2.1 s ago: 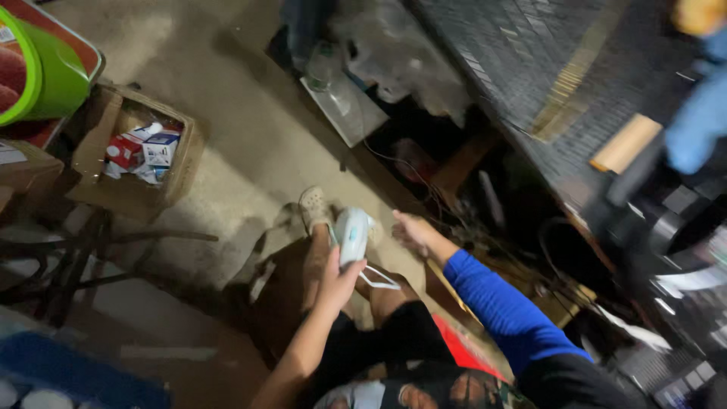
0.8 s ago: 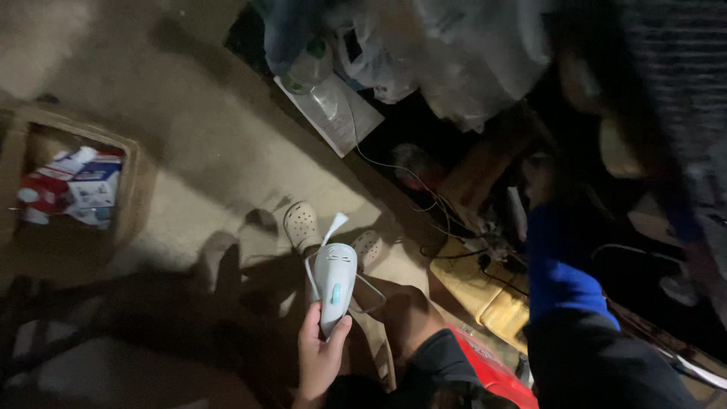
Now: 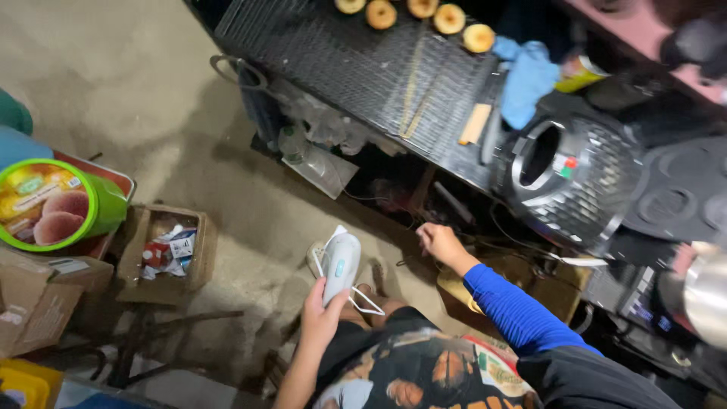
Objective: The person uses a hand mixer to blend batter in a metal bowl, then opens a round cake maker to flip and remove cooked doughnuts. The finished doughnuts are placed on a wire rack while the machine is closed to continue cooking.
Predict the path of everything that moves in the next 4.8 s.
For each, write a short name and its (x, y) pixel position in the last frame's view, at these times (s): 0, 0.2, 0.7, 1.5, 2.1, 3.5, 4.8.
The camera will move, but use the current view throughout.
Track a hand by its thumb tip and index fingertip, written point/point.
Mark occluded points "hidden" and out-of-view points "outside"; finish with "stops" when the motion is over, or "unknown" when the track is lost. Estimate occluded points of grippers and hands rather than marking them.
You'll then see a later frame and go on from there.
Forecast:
white hand mixer: (340, 267) (343, 283) (290, 326) (287, 363) (273, 373) (317, 400) outside
left hand: (345, 291)/(336, 278) (341, 302)/(338, 288) (289, 337)/(286, 326) (292, 380)/(287, 369) (286, 398)/(275, 388) outside/(314, 405) outside
right hand: (421, 232)/(420, 236) (429, 257)/(438, 266) (450, 315)/(445, 331) (350, 275)/(358, 272) (345, 267)/(347, 254) (430, 343)/(426, 337) outside

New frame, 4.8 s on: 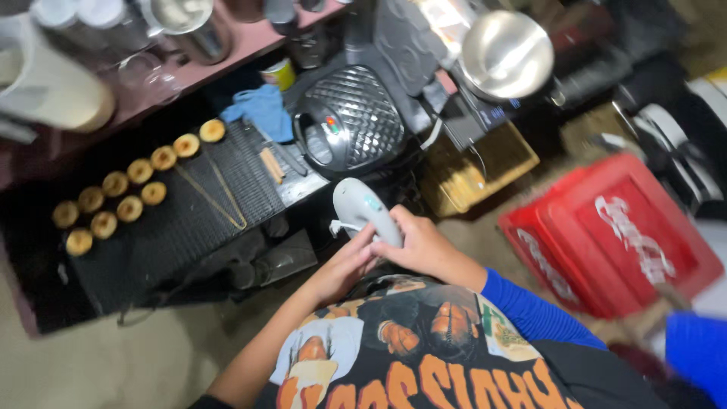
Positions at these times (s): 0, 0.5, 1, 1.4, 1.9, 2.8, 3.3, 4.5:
white hand mixer: (366, 211) (538, 158) (553, 58) (510, 78) (524, 70) (513, 57) stops
left hand: (366, 252)/(381, 224) (503, 197)/(516, 176) (512, 142)/(514, 141) (498, 154)/(494, 153) (503, 151)/(504, 119) (471, 171)/(461, 148) (427, 183)/(419, 173) (308, 217)/(291, 229)
right hand: (377, 246)/(389, 225) (559, 161)/(574, 154) (582, 48)/(580, 27) (536, 64)/(527, 54) (557, 68)/(559, 25) (507, 147)/(497, 107) (485, 169)/(507, 129) (366, 227)/(369, 225)

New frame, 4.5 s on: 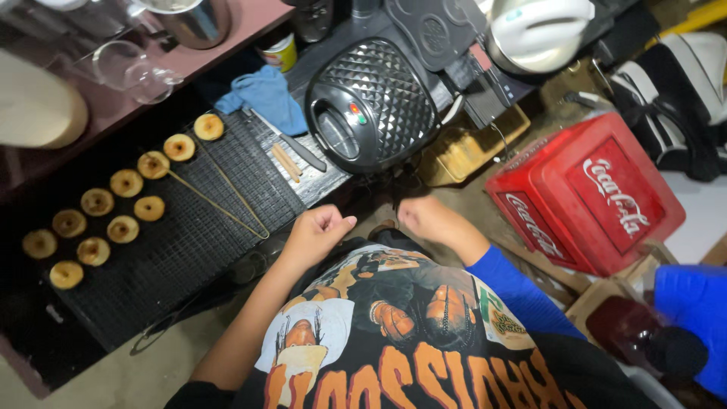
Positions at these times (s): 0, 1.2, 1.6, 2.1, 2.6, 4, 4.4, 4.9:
black doughnut maker lid: (371, 105) (376, 102) (379, 103) (371, 91) (440, 41) (430, 58) stops
small wooden-handled fork: (282, 160) (282, 160) (282, 160) (282, 160) (276, 152) (370, 144) (332, 162) (333, 161)
wooden-handled metal pick: (286, 157) (286, 157) (286, 157) (286, 157) (286, 157) (380, 141) (391, 148) (391, 147)
left hand: (352, 220)/(335, 234) (331, 211)/(331, 213) (332, 205)/(334, 207) (328, 180)/(329, 181) (289, 162)/(277, 163) (389, 165)/(377, 179) (331, 165)/(327, 169) (328, 170)/(322, 169)
right hand: (402, 221)/(402, 217) (317, 154)/(317, 148) (320, 154)/(319, 149) (337, 109)/(338, 92) outside (394, 155)/(388, 161) (406, 156)/(410, 151) (404, 155)/(407, 150)

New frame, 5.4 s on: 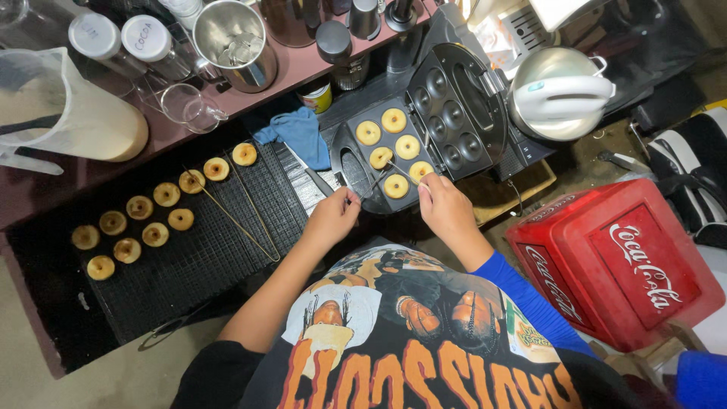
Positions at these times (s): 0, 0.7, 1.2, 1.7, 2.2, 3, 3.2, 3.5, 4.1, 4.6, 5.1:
small wooden-handled fork: (363, 190) (360, 195) (346, 186) (346, 190) (350, 184) (359, 180) (358, 181) (353, 176) (370, 209) (376, 214) (376, 209)
wooden-handled metal pick: (411, 180) (409, 189) (418, 196) (403, 184) (408, 184) (415, 181) (414, 183) (412, 177) (431, 211) stops
left hand: (358, 202)/(355, 204) (352, 200)/(351, 201) (340, 191)/(337, 192) (340, 199)/(335, 199) (341, 192)/(336, 192) (353, 187)/(348, 184) (350, 188)/(346, 185) (347, 185)/(345, 184) (356, 216)/(356, 216) (365, 222)/(364, 222) (366, 215)/(364, 215)
right hand: (421, 188)/(424, 186) (419, 189)/(418, 188) (427, 203)/(431, 199) (410, 194)/(411, 185) (414, 192)/(416, 185) (422, 190)/(425, 183) (425, 194)/(427, 188) (421, 189)/(424, 181) (446, 224)/(447, 219) stops

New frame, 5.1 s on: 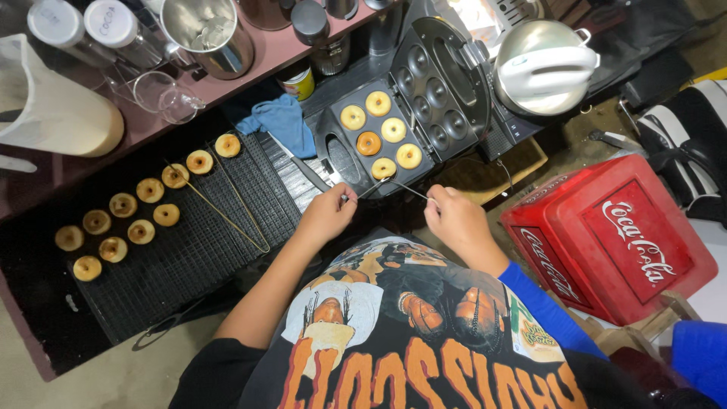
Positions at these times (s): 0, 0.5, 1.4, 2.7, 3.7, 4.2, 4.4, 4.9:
small wooden-handled fork: (363, 194) (350, 191) (355, 187) (419, 230) (386, 187) stops
wooden-handled metal pick: (417, 193) (409, 175) (426, 186) (443, 183) stops
mini doughnut: (383, 169) (371, 161) (397, 173) stops
left hand: (354, 201)/(353, 201) (336, 197)/(333, 197) (344, 194)/(340, 192) (399, 245)/(385, 246) (384, 195)/(381, 190) (384, 190)/(381, 185) (383, 195)/(379, 193) (378, 191)/(375, 189)
right hand: (430, 202)/(434, 200) (419, 186)/(420, 180) (442, 198)/(444, 194) (458, 195)/(458, 187) (453, 195)/(456, 191) (451, 196)/(453, 195) (449, 191)/(452, 191) (448, 190)/(453, 189)

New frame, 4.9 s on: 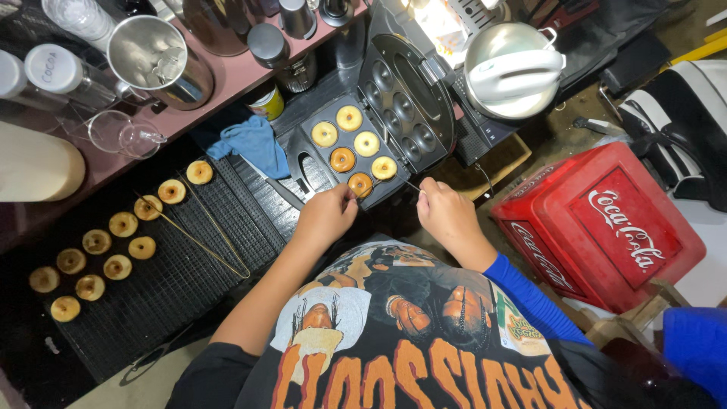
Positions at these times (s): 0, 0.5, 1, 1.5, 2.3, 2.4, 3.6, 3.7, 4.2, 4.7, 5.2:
small wooden-handled fork: (361, 193) (353, 188) (353, 188) (347, 191) (360, 186) (361, 186) (352, 185) (357, 187) (362, 185) (335, 182) (306, 163)
wooden-handled metal pick: (411, 185) (411, 187) (411, 186) (402, 190) (424, 188) (427, 191) (422, 186) (420, 190) (426, 187) (391, 172) (370, 148)
left hand: (354, 202)/(350, 200) (347, 196)/(342, 193) (347, 197)/(341, 194) (340, 199)/(337, 195) (349, 197)/(346, 193) (354, 195)/(349, 190) (347, 195)/(342, 189) (349, 197)/(344, 192) (351, 195)/(348, 192) (334, 192)/(332, 188) (300, 179)/(296, 175)
right hand: (422, 194)/(426, 193) (423, 200)/(425, 196) (422, 199)/(423, 192) (413, 202)/(413, 194) (436, 203)/(437, 197) (440, 207)/(441, 201) (437, 200)/(440, 198) (434, 202)/(437, 199) (440, 201)/(444, 199) (403, 186)/(405, 179) (370, 160)/(374, 161)

